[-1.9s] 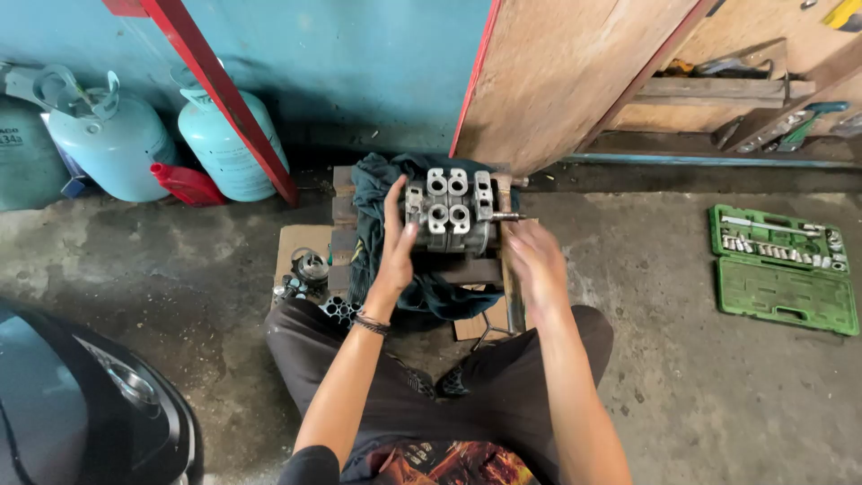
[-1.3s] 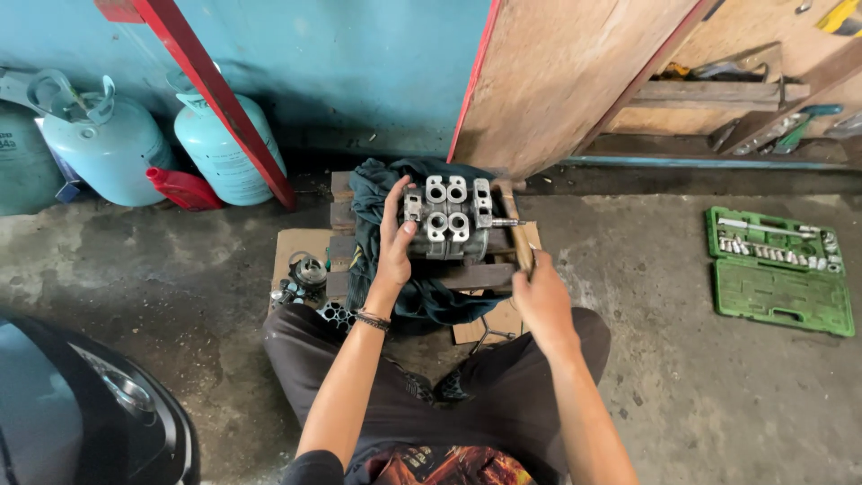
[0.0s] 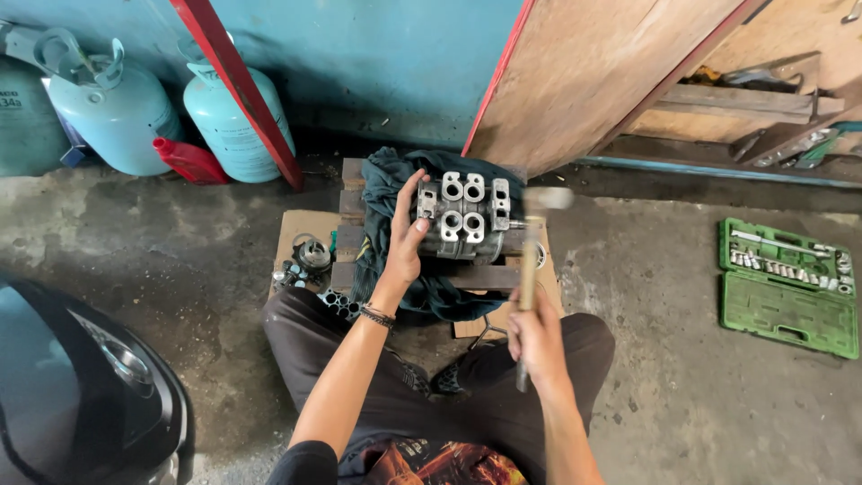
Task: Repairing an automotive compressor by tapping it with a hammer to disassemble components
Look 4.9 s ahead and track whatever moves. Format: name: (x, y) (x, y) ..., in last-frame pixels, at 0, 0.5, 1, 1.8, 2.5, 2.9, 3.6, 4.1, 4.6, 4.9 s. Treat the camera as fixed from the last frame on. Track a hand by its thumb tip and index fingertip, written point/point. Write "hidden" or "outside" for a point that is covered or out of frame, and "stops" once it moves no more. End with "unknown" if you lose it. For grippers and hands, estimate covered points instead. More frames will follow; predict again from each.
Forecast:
claw hammer with wooden handle: (529, 280) (513, 277) (515, 277) (558, 296) (504, 309) (505, 310) (541, 295) (544, 293) (539, 266) (533, 265)
right hand: (513, 313)/(512, 299) (502, 306)/(501, 295) (502, 311)/(505, 302) (546, 320)/(538, 305) (497, 335)/(492, 314) (495, 335)/(489, 316) (534, 319)/(543, 284) (536, 314)/(545, 281) (531, 286)/(541, 256) (524, 282)/(533, 253)

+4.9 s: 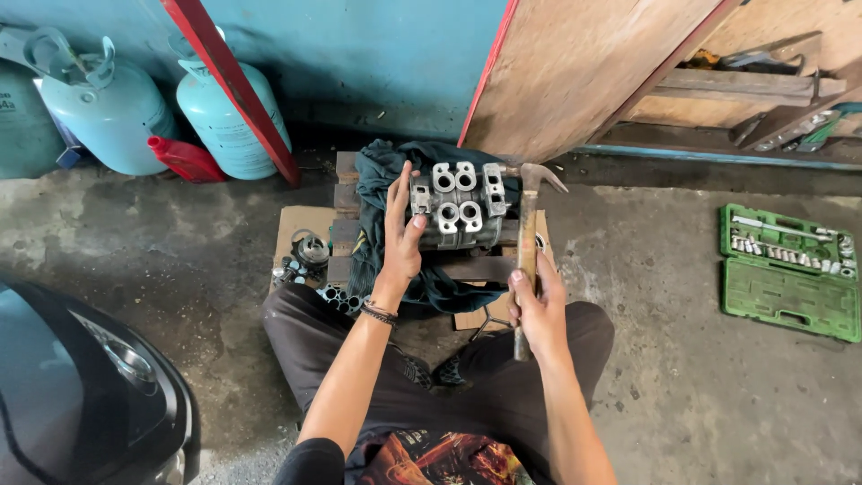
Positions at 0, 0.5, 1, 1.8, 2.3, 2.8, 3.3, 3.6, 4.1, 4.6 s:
claw hammer with wooden handle: (527, 256) (552, 277) (543, 288) (523, 302) (530, 304) (529, 309) (531, 295) (526, 289) (536, 280) (521, 268)
left hand: (427, 217)/(410, 163) (447, 240)/(399, 160) (449, 238)/(416, 147) (440, 193)/(413, 156) (432, 184)/(423, 180) (436, 179)/(414, 196) (434, 154)/(413, 163) stops
right hand: (518, 273)/(527, 244) (545, 293)/(554, 265) (535, 302)/(543, 276) (515, 318)/(523, 292) (521, 320)/(530, 294) (522, 325)/(531, 299) (522, 311)/(531, 284) (518, 306)/(526, 276) (527, 296)/(538, 267) (510, 286)/(520, 258)

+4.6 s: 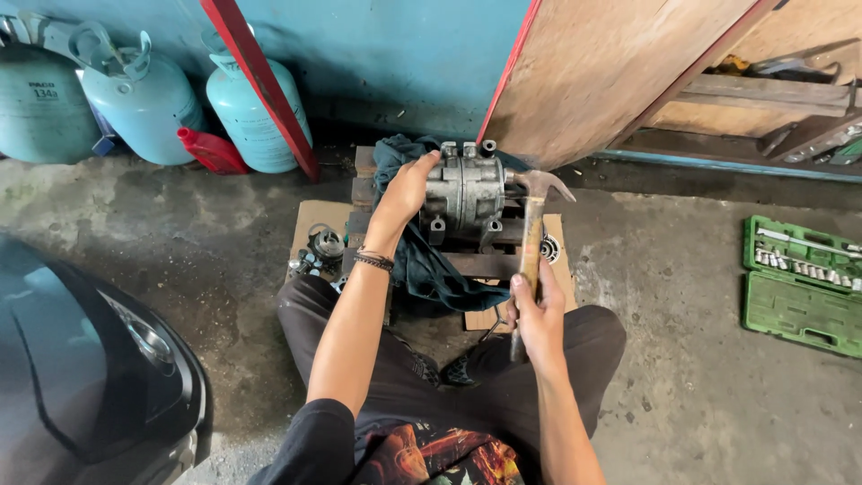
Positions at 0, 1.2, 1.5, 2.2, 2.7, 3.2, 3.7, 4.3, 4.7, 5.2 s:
metal compressor body: (463, 190) (476, 178) (476, 178) (487, 188) (485, 184) (472, 182) (462, 183) stops
claw hammer with wooden handle: (529, 261) (562, 299) (553, 297) (537, 289) (536, 278) (529, 275) (546, 267) (519, 273) stops
dark teal cloth with yellow print: (419, 265) (411, 230) (428, 217) (461, 227) (463, 225) (453, 220) (449, 215) stops
left hand: (441, 146)/(427, 155) (413, 167)/(387, 145) (480, 205)/(491, 140) (503, 188)/(498, 182) (486, 210)/(489, 161) (468, 174)/(484, 156) (398, 145)/(475, 138) (400, 139)/(470, 136) (415, 138)/(469, 135) (405, 133)/(463, 134)
right hand: (518, 278)/(529, 251) (550, 314)/(560, 287) (538, 313)/(545, 286) (527, 305)/(539, 279) (522, 294)/(537, 267) (519, 292)/(528, 263) (534, 283)/(547, 258) (505, 288)/(517, 257) (508, 284)/(516, 257) (515, 287)/(518, 261)

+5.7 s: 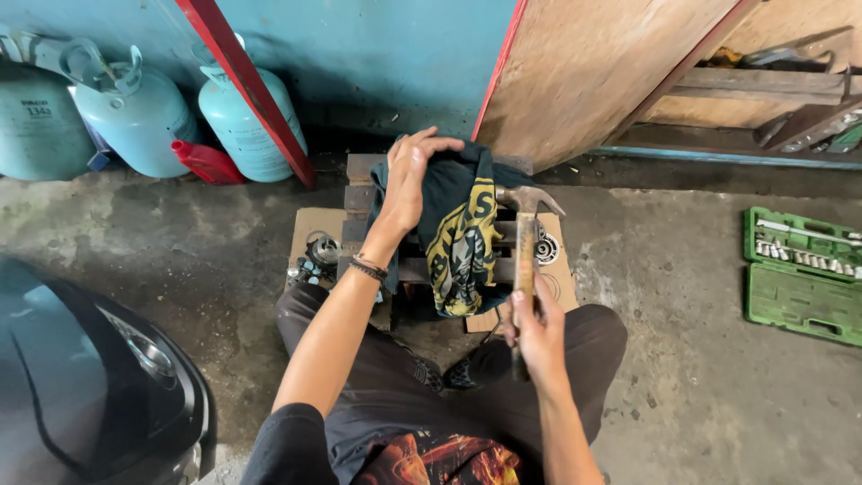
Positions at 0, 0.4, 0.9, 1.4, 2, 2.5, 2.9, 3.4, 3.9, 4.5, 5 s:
claw hammer with wooden handle: (524, 278) (531, 274) (548, 307) (537, 309) (528, 310) (519, 312) (533, 313) (523, 309) (555, 295) (556, 296) (556, 314)
dark teal cloth with yellow print: (447, 229) (452, 227) (453, 234) (423, 242) (413, 253) (413, 261) stops
left hand: (414, 145)/(461, 144) (474, 175)/(466, 135) (441, 223)/(443, 218) (413, 231)/(407, 234) (391, 217)/(381, 185) (420, 226)/(405, 183) (422, 225)/(405, 184) (422, 225)/(406, 184) (424, 223)/(409, 182) (418, 231)/(401, 194) (434, 248)/(415, 194)
right hand: (521, 292)/(525, 264) (526, 288)/(534, 262) (537, 324)/(547, 294) (526, 325)/(535, 295) (519, 327)/(526, 299) (509, 331)/(517, 298) (521, 328)/(534, 301) (515, 326)/(525, 297) (545, 304)/(555, 284) (546, 310)/(548, 288) (551, 325)/(555, 303)

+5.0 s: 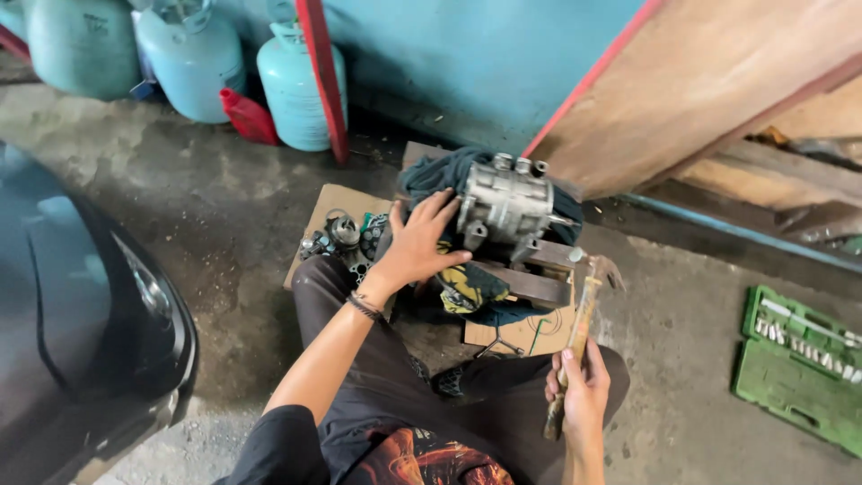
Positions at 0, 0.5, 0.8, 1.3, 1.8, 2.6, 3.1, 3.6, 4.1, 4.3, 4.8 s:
metal compressor body: (506, 205) (506, 205) (506, 205) (506, 205) (506, 214) (509, 217) (540, 231) (547, 202) (550, 185) (549, 184) (513, 202)
claw hammer with wooden handle: (576, 344) (564, 320) (562, 319) (589, 334) stops
left hand: (466, 256)/(457, 198) (471, 256)/(453, 200) (466, 258)/(450, 203) (464, 151)/(484, 138) (519, 138)/(549, 169) (499, 155)/(542, 165) (519, 246)/(555, 156) (527, 181)/(500, 142) (540, 167)/(498, 157) (532, 158)/(527, 176) (470, 193)/(457, 184)
right hand: (568, 353)/(574, 331) (552, 331)/(559, 313) (548, 331)/(559, 306) (530, 293)/(582, 267) (443, 247)/(548, 234) (458, 240)/(530, 246) (497, 275)/(599, 248) (590, 215)/(590, 193) (609, 167)/(566, 172) (604, 165)/(557, 172) (547, 183)/(541, 185)

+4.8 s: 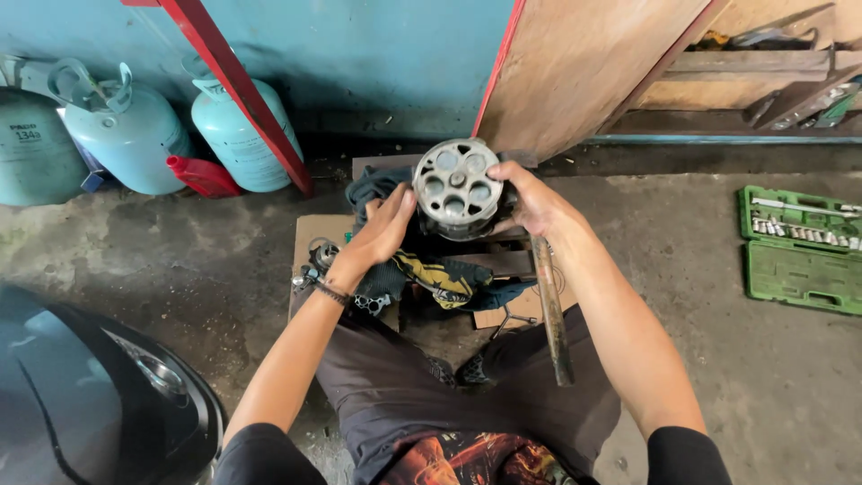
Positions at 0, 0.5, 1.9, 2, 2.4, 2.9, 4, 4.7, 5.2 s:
metal compressor body: (461, 190) (463, 199) (456, 214) (458, 210) (459, 206) (465, 208) (461, 212) stops
claw hammer with wooden handle: (550, 296) (550, 296) (550, 296) (550, 296) (550, 296) (558, 287) (457, 220) (459, 225) (469, 229)
dark teal cloth with yellow print: (411, 264) (405, 261) (397, 247) (397, 247) (391, 245) (438, 257) (407, 260) (408, 269) (410, 271)
left hand: (409, 192)/(402, 186) (411, 213)/(412, 183) (375, 141)/(375, 137) (382, 163)/(372, 148) (365, 174)/(375, 180) (438, 224)/(444, 176) (426, 208)/(429, 174) (428, 221)/(431, 170) (427, 225)/(432, 174)
right hand: (485, 163)/(487, 166) (484, 166)/(487, 176) (483, 203)/(486, 199) (483, 196)/(490, 195) (512, 187)/(521, 191) (538, 291)/(554, 262) (503, 216)/(506, 227) (501, 222)/(509, 222) (509, 230)/(519, 232)

